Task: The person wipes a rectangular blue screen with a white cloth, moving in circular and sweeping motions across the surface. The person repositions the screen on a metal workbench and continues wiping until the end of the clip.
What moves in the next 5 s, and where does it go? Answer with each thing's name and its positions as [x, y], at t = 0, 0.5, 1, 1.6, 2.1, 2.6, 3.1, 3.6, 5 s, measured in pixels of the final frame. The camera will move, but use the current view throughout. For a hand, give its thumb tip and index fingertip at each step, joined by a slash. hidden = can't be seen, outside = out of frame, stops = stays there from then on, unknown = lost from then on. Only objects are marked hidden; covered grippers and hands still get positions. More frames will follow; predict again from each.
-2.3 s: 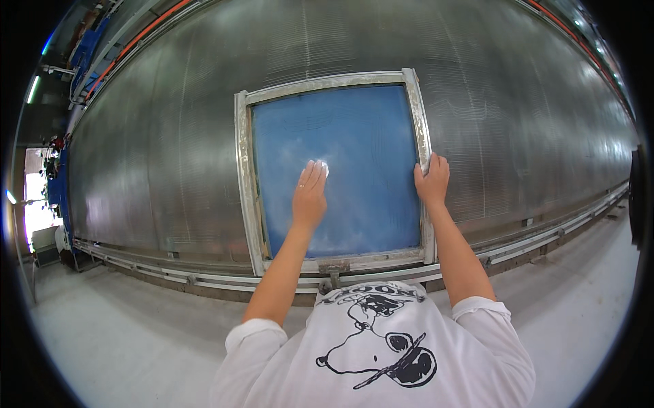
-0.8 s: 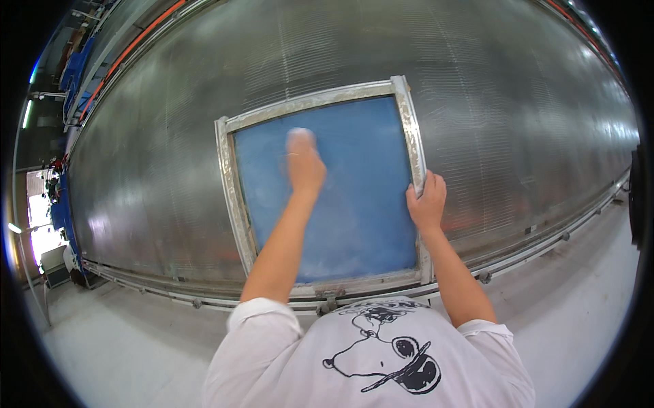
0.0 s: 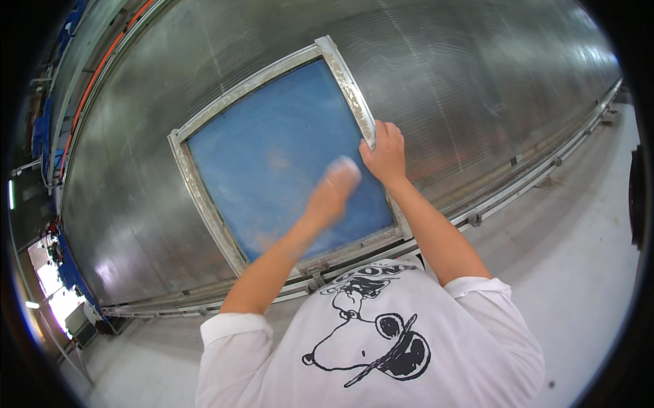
blue mesh screen in metal frame: [288, 161] [289, 169] [291, 165] [273, 163] [280, 164] [278, 164] [266, 162] [260, 158] [282, 150]
white cloth: [345, 167] [346, 179] [290, 256] [253, 289] [301, 216] [172, 153] [214, 103] [257, 57] [267, 286]
left hand: [333, 178]/[342, 163] [339, 199]/[353, 183] [291, 258]/[285, 242] [248, 290]/[237, 272] [300, 236]/[299, 209] [205, 160]/[198, 144] [235, 115]/[229, 97] [296, 83]/[288, 59] [250, 292]/[247, 262]
right hand: [364, 142]/[375, 123] [362, 138]/[375, 121] [377, 125]/[387, 111] [389, 108]/[403, 79] [397, 108]/[412, 79] [401, 117]/[417, 89] [394, 117]/[410, 86] [386, 117]/[402, 86] [413, 88]/[427, 62]

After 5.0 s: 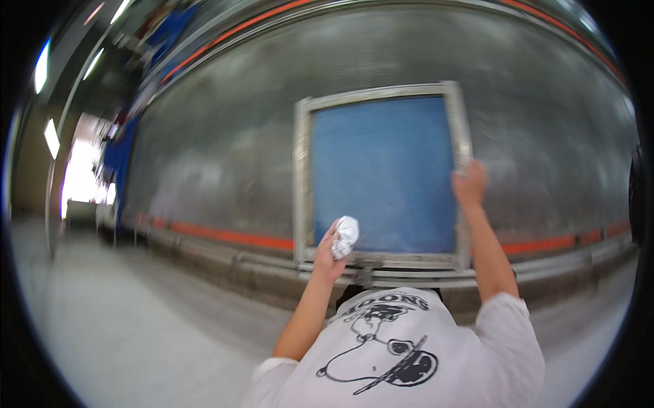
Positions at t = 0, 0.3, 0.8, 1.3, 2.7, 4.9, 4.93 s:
blue mesh screen in metal frame: [383, 173] [383, 178] [384, 175] [383, 174] [385, 166] [312, 165] [309, 165]
white cloth: [344, 236] [340, 252] [327, 228] [382, 178] [345, 124] [265, 241] [262, 239]
left hand: [336, 232]/[339, 219] [333, 252]/[331, 236] [333, 236]/[324, 215] [379, 200]/[388, 182] [369, 133]/[362, 120] [260, 243]/[259, 228] [257, 240]/[257, 225]
right hand: [456, 169]/[468, 159] [463, 165]/[474, 149] [462, 173]/[475, 159] [461, 174]/[473, 161] [460, 177]/[473, 163] [379, 163]/[393, 152] [374, 162]/[389, 150]

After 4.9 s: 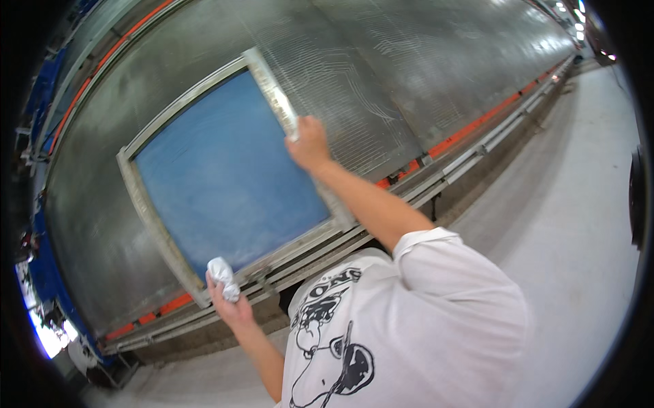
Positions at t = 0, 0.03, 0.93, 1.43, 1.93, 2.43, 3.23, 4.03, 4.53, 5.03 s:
blue mesh screen in metal frame: [227, 171] [224, 172] [231, 178] [231, 178] [231, 178] [231, 178] [231, 178] [221, 193] [220, 186] [216, 185]
white cloth: [223, 277] [219, 277] [226, 274] [255, 271] [257, 267] [256, 267] [254, 269] [246, 206] [226, 175] [203, 152]
left hand: [221, 283]/[208, 269] [215, 282]/[204, 268] [222, 279]/[209, 267] [252, 275]/[236, 264] [254, 269]/[237, 259] [253, 270]/[238, 260] [251, 273]/[236, 264] [258, 216]/[251, 203] [238, 186]/[230, 169] [209, 159]/[200, 149]
right hand: [291, 137]/[299, 121] [286, 138]/[295, 121] [330, 130]/[330, 120] [400, 103]/[400, 103] [396, 101]/[395, 101] [398, 102]/[397, 102] [423, 160]/[425, 162] [292, 153]/[297, 131] [294, 154]/[305, 131] [288, 155]/[296, 132]

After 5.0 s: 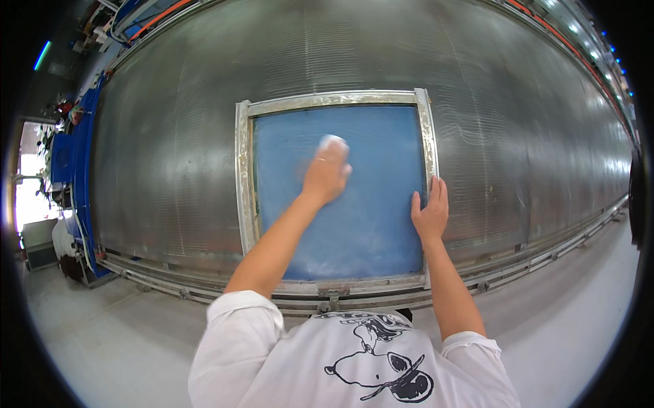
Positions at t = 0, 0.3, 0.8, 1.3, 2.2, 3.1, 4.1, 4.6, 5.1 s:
blue mesh screen in metal frame: [338, 190] [341, 188] [348, 187] [350, 190] [340, 194] [341, 187] [340, 186] [344, 186] [349, 182]
white cloth: [333, 144] [357, 124] [398, 189] [381, 177] [306, 276] [348, 216] [333, 144] [389, 141] [396, 173]
left hand: [336, 155]/[331, 139] [370, 151]/[370, 134] [388, 196]/[400, 185] [382, 209]/[392, 198] [297, 279]/[294, 257] [347, 240]/[360, 227] [328, 157]/[335, 140] [381, 151]/[393, 138] [395, 197]/[402, 183]
right hand: [418, 194]/[436, 176] [416, 195]/[436, 177] [415, 193]/[434, 178] [420, 194]/[434, 183] [434, 177]/[447, 163] [428, 184]/[444, 171] [430, 192]/[445, 179] stops

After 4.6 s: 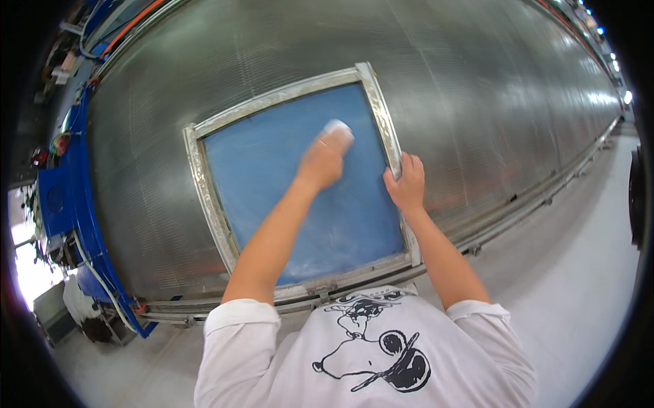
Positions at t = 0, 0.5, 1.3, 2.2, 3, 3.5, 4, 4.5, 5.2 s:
blue mesh screen in metal frame: [304, 186] [307, 181] [304, 187] [263, 205] [252, 215] [253, 215] [252, 213] [254, 218] [245, 212]
white cloth: [338, 131] [353, 160] [330, 232] [205, 335] [247, 262] [247, 256] [243, 243] [135, 179] [281, 116]
left hand: [332, 142]/[341, 126] [357, 184]/[361, 168] [331, 239]/[333, 224] [201, 341]/[186, 318] [287, 301]/[295, 277] [269, 291]/[264, 265] [244, 277]/[246, 248] [142, 193]/[135, 170] [251, 135]/[268, 101]
right hand: [389, 169]/[402, 152] [389, 167]/[401, 152] [383, 161]/[395, 149] [403, 170]/[426, 138] [406, 177]/[429, 143] [407, 182]/[431, 147] [408, 181]/[432, 146] [404, 184]/[430, 149] [402, 186]/[426, 148]

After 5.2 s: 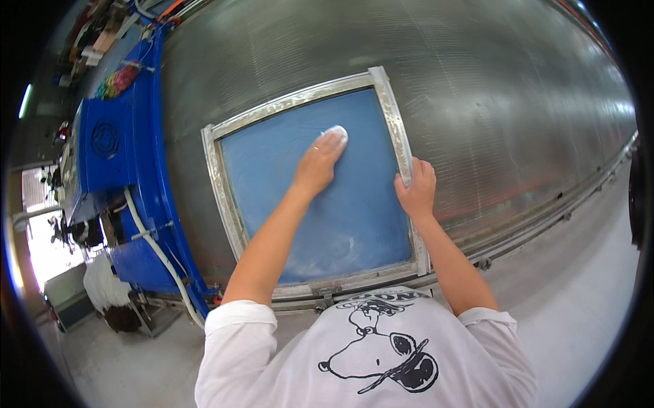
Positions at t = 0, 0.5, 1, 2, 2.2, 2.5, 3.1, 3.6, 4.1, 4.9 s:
blue mesh screen in metal frame: [316, 187] [324, 183] [317, 183] [319, 193] [321, 187] [323, 189] [187, 257] [94, 303] [114, 350] [84, 266]
white cloth: [335, 136] [356, 162] [382, 234] [240, 275] [246, 277] [264, 316] [271, 336] [210, 341] [185, 371] hidden
left hand: [320, 145]/[330, 128] [355, 182]/[364, 168] [371, 247]/[391, 239] [232, 280]/[224, 268] [236, 283]/[231, 270] [259, 323]/[250, 311] [265, 340]/[263, 336] [204, 345]/[200, 339] [178, 369]/[178, 365] [123, 299]/[124, 294]
right hand: [399, 175]/[411, 157] [397, 175]/[410, 158] [398, 173]/[411, 157] [404, 248]/[425, 233] [404, 232]/[423, 221] [409, 240]/[416, 227] [368, 352]/[370, 315] [168, 350]/[163, 332] [142, 350]/[140, 340] [111, 283]/[113, 276]

